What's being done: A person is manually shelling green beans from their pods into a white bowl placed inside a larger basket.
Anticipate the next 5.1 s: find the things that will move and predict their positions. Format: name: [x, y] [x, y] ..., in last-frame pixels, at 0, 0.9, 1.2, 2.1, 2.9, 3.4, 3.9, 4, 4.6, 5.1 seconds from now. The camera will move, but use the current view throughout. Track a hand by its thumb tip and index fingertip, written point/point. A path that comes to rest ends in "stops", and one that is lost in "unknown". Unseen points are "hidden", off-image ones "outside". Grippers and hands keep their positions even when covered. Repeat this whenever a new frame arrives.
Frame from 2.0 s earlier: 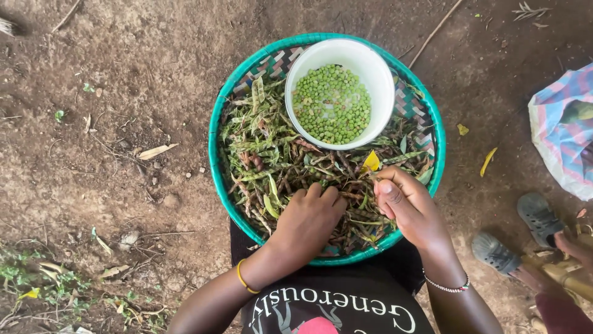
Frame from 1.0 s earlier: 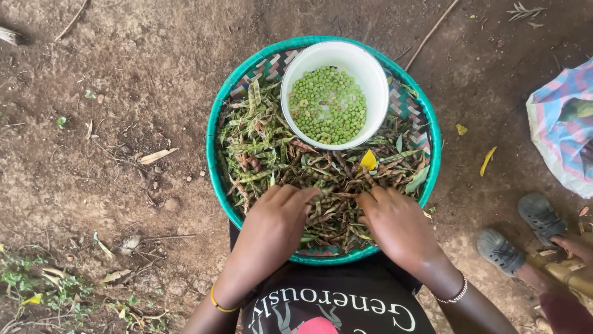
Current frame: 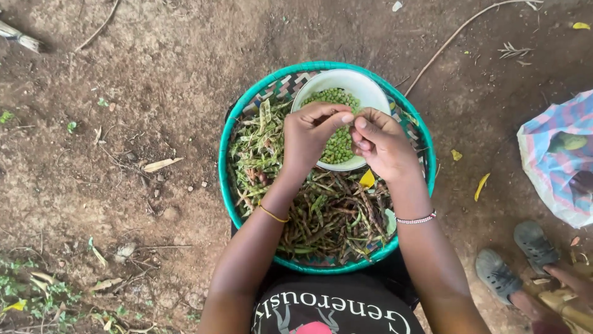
left hand: [353, 114]/[350, 106] [353, 116]/[342, 129] [347, 111]/[342, 132] [332, 107]/[342, 139] [353, 119]/[352, 121] [354, 122]/[351, 113] [354, 121]/[354, 117] [355, 122]/[355, 120] [351, 121]/[351, 122] [350, 125]/[350, 124]

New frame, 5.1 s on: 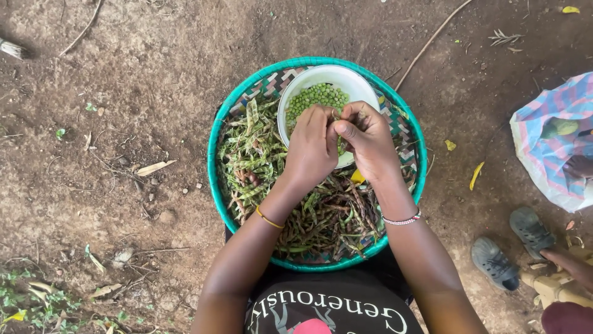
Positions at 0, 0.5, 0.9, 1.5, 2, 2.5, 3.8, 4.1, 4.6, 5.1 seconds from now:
handful of bean pods: [343, 118] [348, 118] [353, 125] [352, 121] [344, 116] [343, 121] [352, 122] [349, 127] [350, 125] [359, 117]
left hand: [336, 121]/[336, 120] [333, 117]/[336, 117] [333, 113]/[337, 114] [344, 121]/[335, 108] [334, 116]/[339, 99] [336, 113]/[332, 104] [342, 119]/[342, 125] [327, 115]/[337, 133] [327, 113]/[339, 128] [320, 113]/[332, 110]
right hand: [336, 122]/[342, 118] [341, 110]/[340, 108] [343, 116]/[342, 117] [343, 115]/[345, 117] [343, 117]/[342, 123] [344, 114]/[341, 120] [344, 126]/[345, 126] [339, 132]/[338, 132] [343, 132]/[342, 131] [353, 122]/[354, 110]

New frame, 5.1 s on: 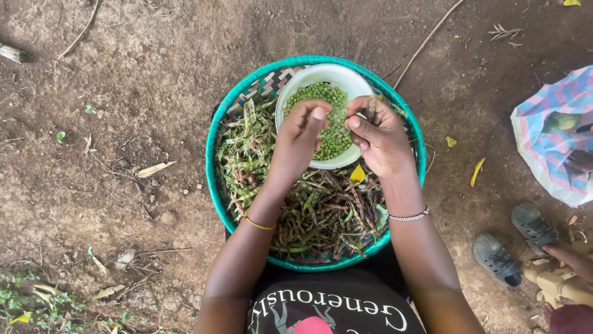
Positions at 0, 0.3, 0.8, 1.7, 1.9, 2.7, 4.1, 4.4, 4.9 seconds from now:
handful of bean pods: [356, 115] [358, 118] [350, 120] [346, 119] [348, 120] [348, 120] [340, 118] stops
left hand: [316, 112]/[329, 108] [350, 129]/[344, 113] [342, 123]/[346, 117] [331, 123]/[340, 127] [330, 123]/[336, 124] [341, 124]/[341, 120] [334, 119]/[333, 133] [330, 117]/[333, 129] [335, 121]/[335, 118]
right hand: [350, 119]/[350, 108] [357, 110]/[360, 105] [355, 112]/[358, 110] [357, 116]/[350, 108] [355, 116]/[352, 113] [350, 117]/[349, 119] [346, 116]/[338, 118] [349, 111]/[341, 110] [347, 118]/[345, 116]

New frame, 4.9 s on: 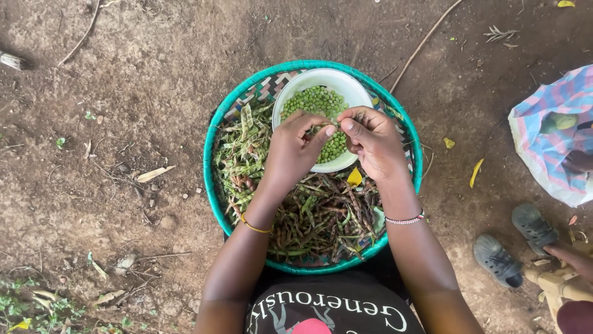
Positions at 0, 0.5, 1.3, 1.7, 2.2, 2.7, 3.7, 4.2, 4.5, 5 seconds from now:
handful of bean pods: [336, 124] [335, 132] [332, 126] [331, 128] [333, 121] [342, 117] [356, 108] [353, 104] [337, 113] [327, 118]
left hand: [331, 126]/[330, 122] [330, 122]/[338, 129] [316, 121]/[326, 126] [318, 122]/[326, 124] [332, 123]/[333, 123] [333, 135]/[333, 119] [313, 153]/[315, 154] [324, 115]/[320, 118] [329, 123]/[332, 101] [324, 110]/[323, 109]
right hand: [344, 122]/[342, 120] [342, 129]/[339, 128] [332, 132]/[333, 123] [334, 129]/[333, 125] [336, 122]/[334, 124] [353, 114]/[352, 112] [356, 113]/[350, 94] [355, 110]/[348, 95] [342, 116]/[339, 111] [332, 118]/[324, 124]

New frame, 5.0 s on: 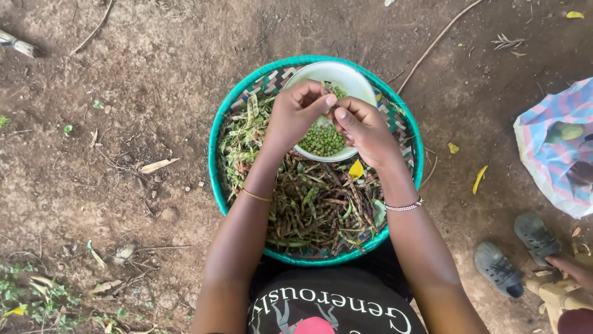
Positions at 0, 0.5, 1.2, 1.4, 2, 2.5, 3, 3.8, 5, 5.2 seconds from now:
handful of bean pods: [334, 108] [337, 104] [348, 101] [348, 100] [345, 108] [355, 100] [360, 101] [359, 104] [356, 97] [349, 97]
left hand: [331, 99]/[330, 98] [335, 100]/[341, 95] [340, 101]/[344, 93] [337, 102]/[342, 95] [336, 101]/[340, 101] [336, 99]/[332, 86] [342, 105]/[333, 87] [348, 120]/[344, 94] [331, 100]/[338, 104] [331, 99]/[341, 105]
right hand: [338, 108]/[330, 115] [342, 103]/[335, 119] [351, 101]/[351, 94] [351, 102]/[349, 98] [360, 94]/[348, 106] [346, 102]/[353, 104] [353, 97]/[361, 99] [355, 95]/[355, 95] [343, 106]/[341, 105] [344, 105]/[341, 108]

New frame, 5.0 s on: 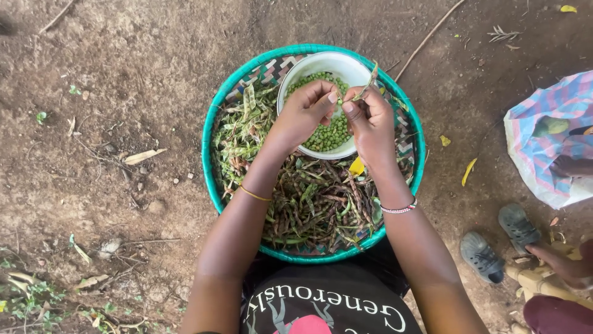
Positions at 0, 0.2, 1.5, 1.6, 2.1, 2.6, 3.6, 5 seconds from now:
handful of bean pods: [360, 92] [353, 91] [351, 100] [349, 99] [355, 103] [355, 109] [333, 109] [343, 97]
left hand: [334, 94]/[341, 98] [334, 93]/[344, 100] [343, 100]/[352, 89] [343, 104]/[349, 94] [346, 102]/[351, 100] [336, 96]/[343, 106] [332, 81]/[340, 98] [333, 93]/[340, 94]
right hand: [347, 100]/[345, 100] [348, 100]/[345, 103] [355, 100]/[348, 111] [356, 98]/[349, 106] [353, 106]/[352, 105] [349, 113]/[346, 115] [329, 113]/[328, 110] [348, 104]/[352, 97]

